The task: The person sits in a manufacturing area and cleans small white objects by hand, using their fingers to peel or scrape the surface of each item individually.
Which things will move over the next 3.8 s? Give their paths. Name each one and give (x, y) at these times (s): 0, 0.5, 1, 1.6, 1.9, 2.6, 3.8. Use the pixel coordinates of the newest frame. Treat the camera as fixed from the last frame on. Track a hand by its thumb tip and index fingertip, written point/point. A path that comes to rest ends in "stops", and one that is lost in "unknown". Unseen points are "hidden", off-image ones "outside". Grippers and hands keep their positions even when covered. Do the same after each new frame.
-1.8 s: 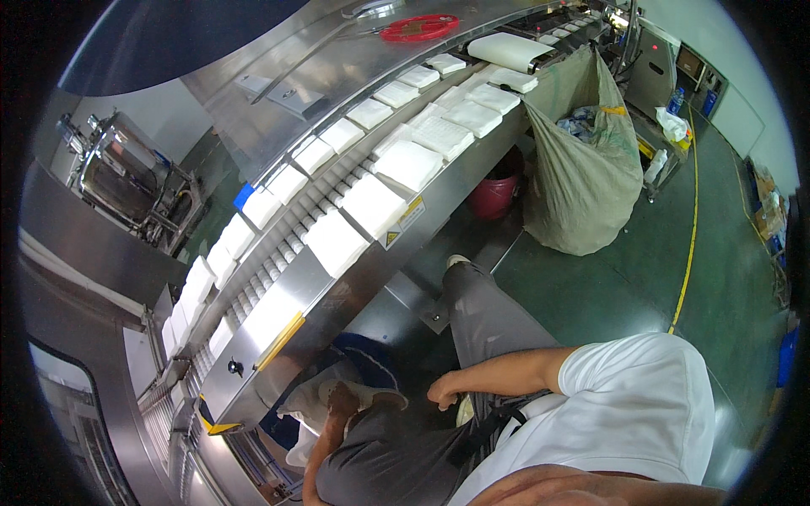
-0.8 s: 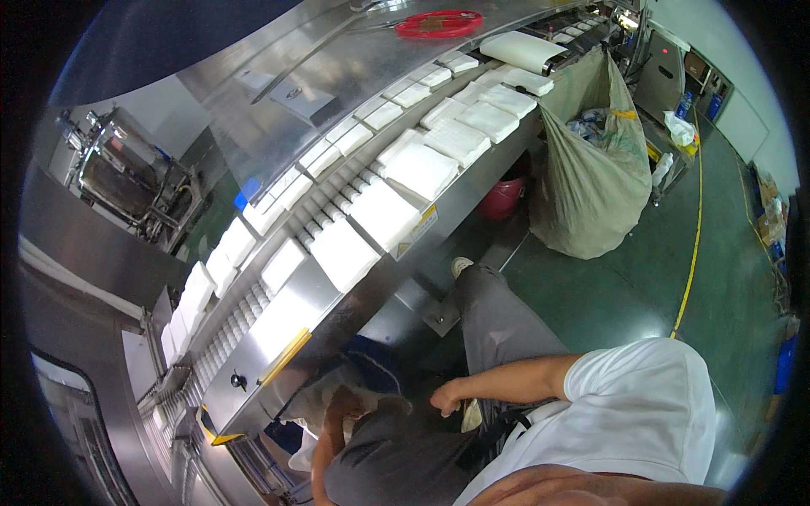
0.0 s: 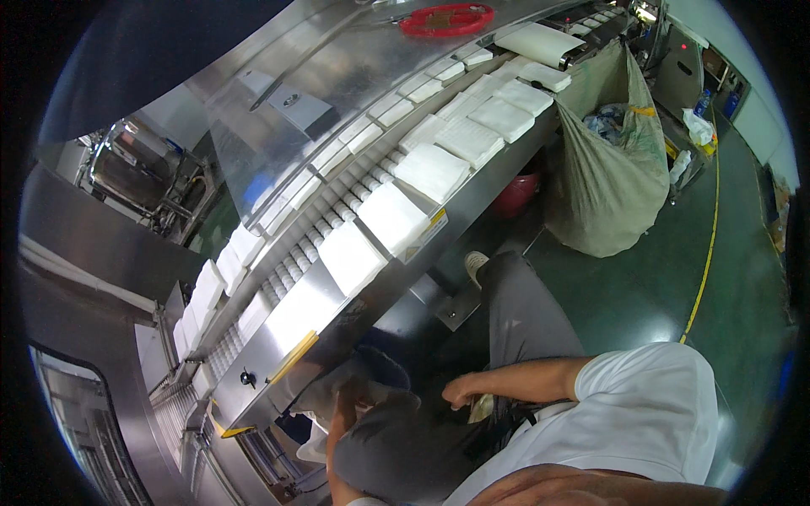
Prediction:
left hand: (366, 407)/(357, 397) (360, 410)/(352, 399) (387, 400)/(392, 381) (421, 404)/(422, 396) (415, 399)/(416, 393) stops
right hand: (459, 405)/(460, 400) (445, 407)/(443, 402) (406, 399)/(394, 365) (415, 397)/(400, 381) (410, 393)/(400, 385) (402, 396)/(394, 393) (407, 393)/(405, 393)

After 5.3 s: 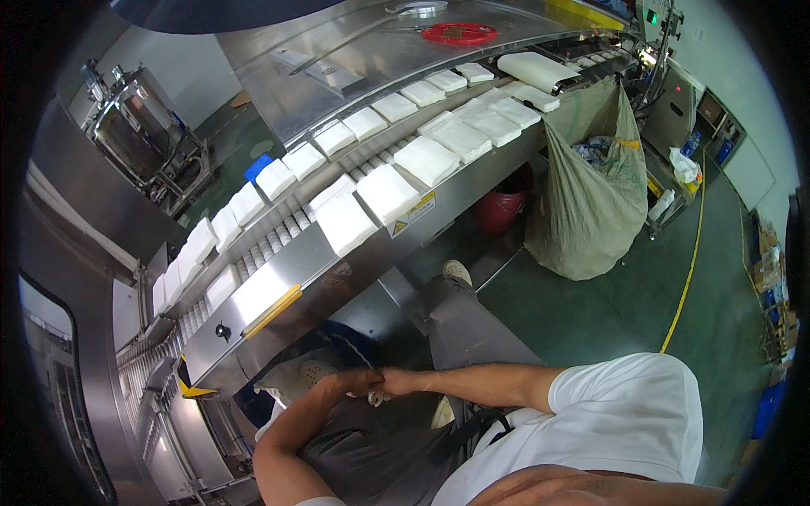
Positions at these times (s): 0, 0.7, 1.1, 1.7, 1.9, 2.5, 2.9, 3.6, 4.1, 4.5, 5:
left hand: (373, 391)/(379, 388) (372, 399)/(382, 390) (367, 400)/(381, 388) (370, 392)/(381, 386) (370, 391)/(383, 384) (367, 398)/(374, 392) (367, 395)/(375, 394) (366, 400)/(370, 396) (377, 403)/(371, 398) (390, 403)/(378, 396) (392, 402)/(381, 403)

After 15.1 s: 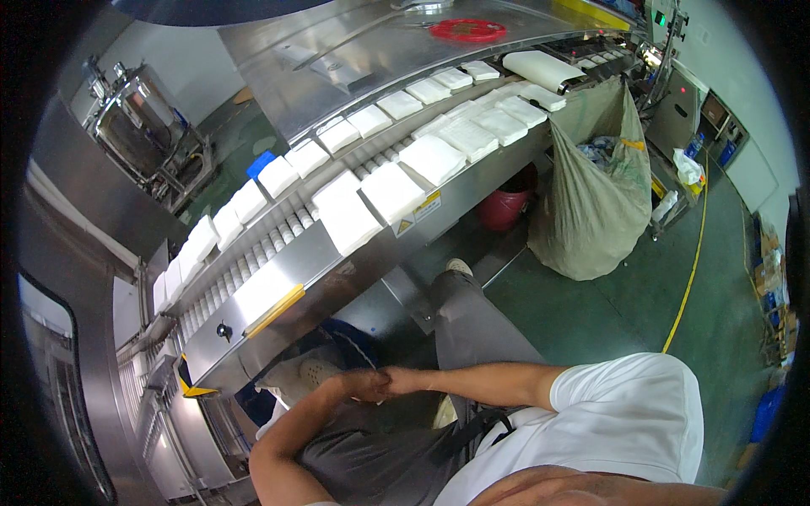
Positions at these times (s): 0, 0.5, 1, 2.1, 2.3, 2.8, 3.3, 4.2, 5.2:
right hand: (377, 390)/(374, 385) (384, 392)/(365, 371) (383, 392)/(366, 377) (373, 388)/(372, 388) (374, 385)/(374, 385) (379, 387)/(374, 386) (378, 388)/(373, 387) (376, 388)/(374, 391) (378, 388)/(380, 392)

